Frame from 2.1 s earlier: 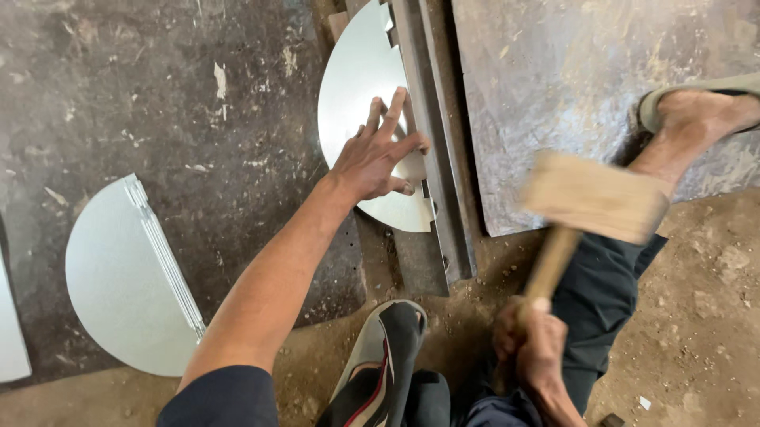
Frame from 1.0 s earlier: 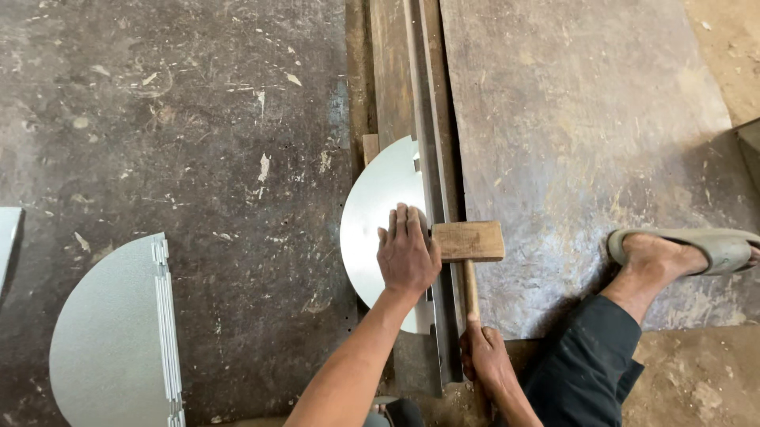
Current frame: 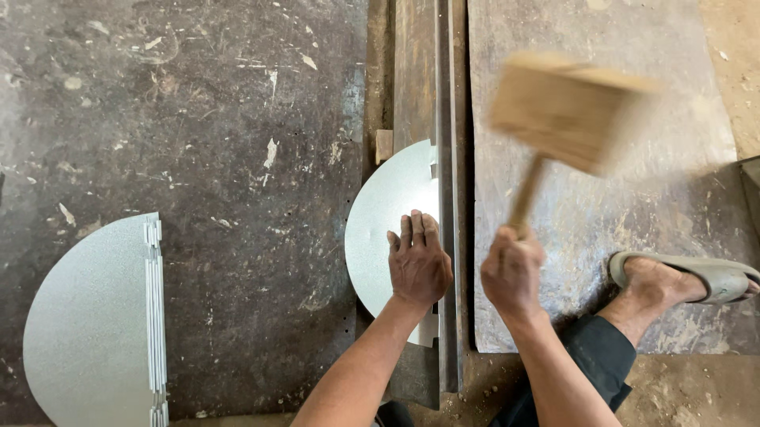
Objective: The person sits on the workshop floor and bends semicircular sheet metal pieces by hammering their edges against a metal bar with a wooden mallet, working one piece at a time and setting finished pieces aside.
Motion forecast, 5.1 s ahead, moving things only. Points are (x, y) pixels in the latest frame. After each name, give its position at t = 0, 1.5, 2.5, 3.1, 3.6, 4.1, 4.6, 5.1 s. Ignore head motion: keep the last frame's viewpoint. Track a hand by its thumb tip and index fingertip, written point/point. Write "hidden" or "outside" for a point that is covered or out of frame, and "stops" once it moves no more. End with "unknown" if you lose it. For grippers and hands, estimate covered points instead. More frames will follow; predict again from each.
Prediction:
wooden mallet: (556, 133) (582, 167) (566, 293) (516, 321) (553, 264) (501, 217) (473, 208) (529, 228)
left hand: (436, 249)/(423, 215) (446, 273)/(424, 219) (421, 304)/(419, 228) (415, 301)/(417, 228) (418, 298)/(422, 225) (416, 298)/(422, 224) (426, 297)/(418, 225) (426, 297)/(418, 223)
right hand: (495, 229)/(493, 261) (526, 274)/(505, 289) (500, 364)/(498, 386) (492, 403)/outside (499, 342)/(479, 367) (489, 300)/(474, 324) (484, 285)/(471, 304) (490, 287)/(479, 313)

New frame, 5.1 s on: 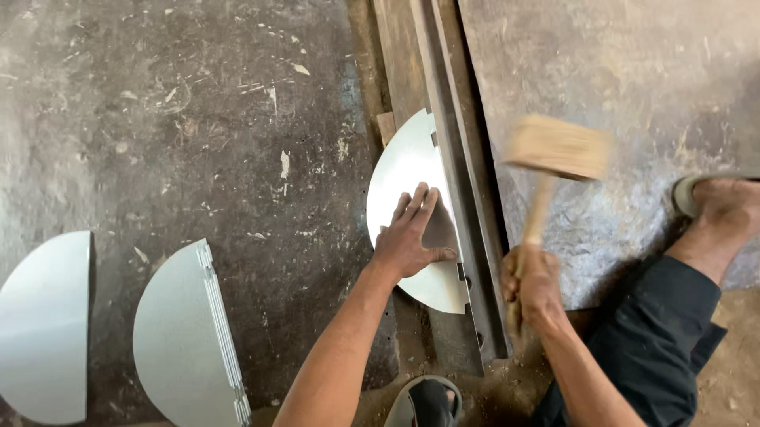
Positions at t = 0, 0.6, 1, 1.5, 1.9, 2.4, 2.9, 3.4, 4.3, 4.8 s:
wooden mallet: (552, 166) (494, 210) (569, 226) (541, 255) (575, 256) (516, 267) (523, 224) (574, 27) (480, 95) (583, 66)
left hand: (456, 261)/(435, 190) (452, 264)/(432, 192) (452, 265)/(431, 193) (450, 265)/(431, 193) (447, 263)/(431, 191) (446, 248)/(459, 195) (452, 251)/(466, 198) (452, 250)/(464, 198) (452, 250)/(465, 193) (452, 250)/(464, 191)
right hand: (522, 238)/(515, 267) (523, 287)/(513, 311) (541, 306)/(526, 333) (544, 335)/(531, 363) (544, 338)/(533, 371) (528, 335)/(518, 362) (534, 299)/(527, 328) (508, 189)/(508, 217) (502, 189)/(496, 213) (518, 191)/(508, 211)

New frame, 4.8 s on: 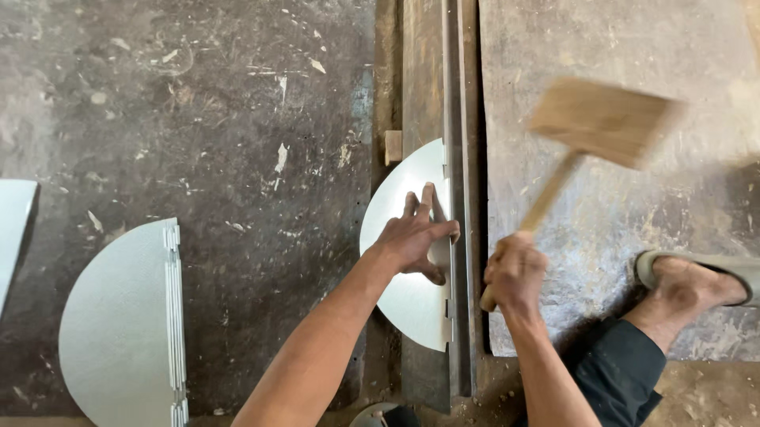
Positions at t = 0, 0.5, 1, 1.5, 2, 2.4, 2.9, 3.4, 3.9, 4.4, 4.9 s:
wooden mallet: (590, 140) (485, 336) outside outside (605, 394) (581, 392) (706, 279) (502, 237) (527, 331) (633, 339) (513, 248)
left hand: (435, 286)/(458, 229) (427, 293)/(450, 250) (432, 294)/(453, 248) (431, 293)/(451, 248) (429, 295)/(448, 245) (426, 292)/(446, 247) (429, 307)/(426, 212) (428, 303)/(422, 214) (430, 307)/(422, 216) (424, 304)/(425, 218) (422, 303)/(424, 216)
right hand: (508, 240)/(495, 257) outside outside outside outside outside (555, 364)/(537, 369) (505, 352)/(505, 379) (510, 421)/outside (528, 407)/(504, 423) (507, 343)/(488, 369)

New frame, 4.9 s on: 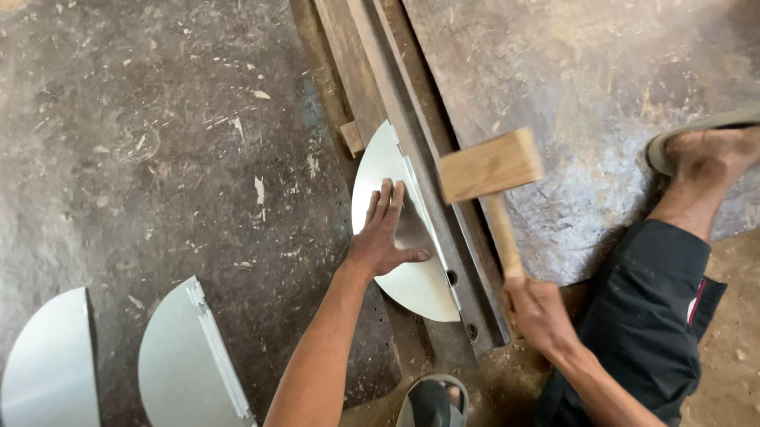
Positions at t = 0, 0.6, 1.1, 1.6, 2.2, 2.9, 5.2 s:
wooden mallet: (492, 181) (485, 158) (469, 165) (564, 194) (507, 238) (519, 242) hidden
notched semicircular metal sheet: (399, 225) (398, 226) (396, 225) (396, 226) (396, 226) (396, 227) (185, 382)
stack of plain semicircular metal sheets: (50, 365) (50, 365) (50, 365) (50, 365) (50, 365) (50, 365) (20, 391)
left hand: (427, 267)/(399, 185) (426, 267)/(395, 186) (426, 266)/(393, 185) (425, 262)/(392, 188) (424, 266)/(391, 189) (413, 258)/(399, 186) outside
right hand: (517, 275)/(510, 306) (506, 242)/(500, 271) (498, 249)/(492, 276) (517, 286)/(511, 319) (528, 322)/(524, 358) (541, 328)/(541, 354) unknown

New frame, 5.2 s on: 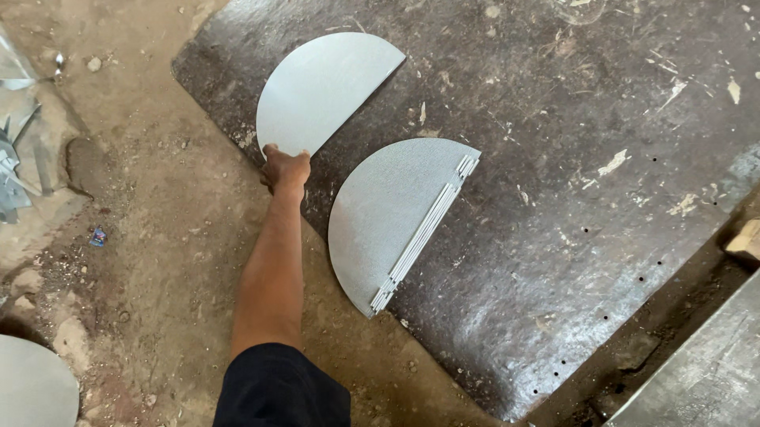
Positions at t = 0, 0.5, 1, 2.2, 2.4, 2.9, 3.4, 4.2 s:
stack of plain semicircular metal sheets: (318, 93) (324, 91) (414, 125) (592, 268) (598, 268) (591, 252) stops
plain semicircular metal sheet: hidden hidden hidden (612, 281) (617, 281) (646, 289) (758, 374) (742, 356)
left hand: (303, 153)/(269, 147) (291, 137)/(295, 146) (439, 177)/(434, 155) (594, 339)/(601, 292) (620, 366)/(666, 313) (617, 369)/(676, 350) outside outside

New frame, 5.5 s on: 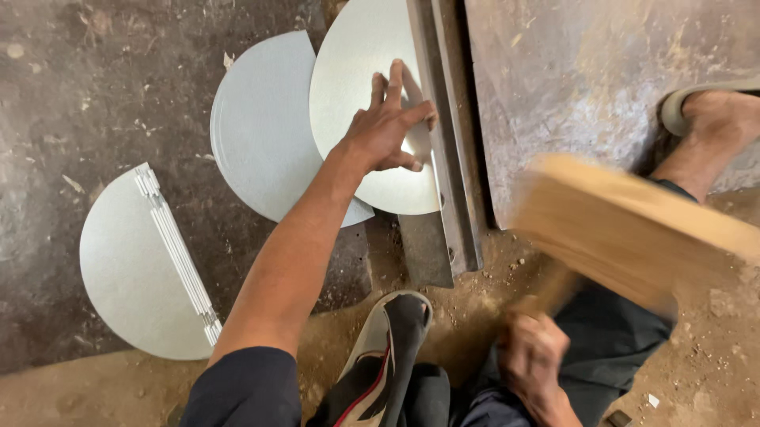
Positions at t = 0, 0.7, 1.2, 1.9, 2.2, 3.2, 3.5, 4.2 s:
wooden mallet: (617, 237) (515, 189) (482, 105) outside outside outside outside (574, 68)
left hand: (413, 170)/(431, 118) (409, 165)/(425, 113) (420, 175)/(435, 107) (419, 172)/(432, 110) (417, 173)/(432, 110) (417, 172)/(435, 98) (420, 172)/(429, 73) (418, 181)/(397, 76)
right hand: (538, 311)/(520, 326) (512, 287)/(511, 289) (492, 175)/(495, 211) (492, 65)/(491, 105) (499, 103)/(497, 142) (505, 56)/(494, 82) (503, 56)/(491, 83) (509, 185)/(504, 221)

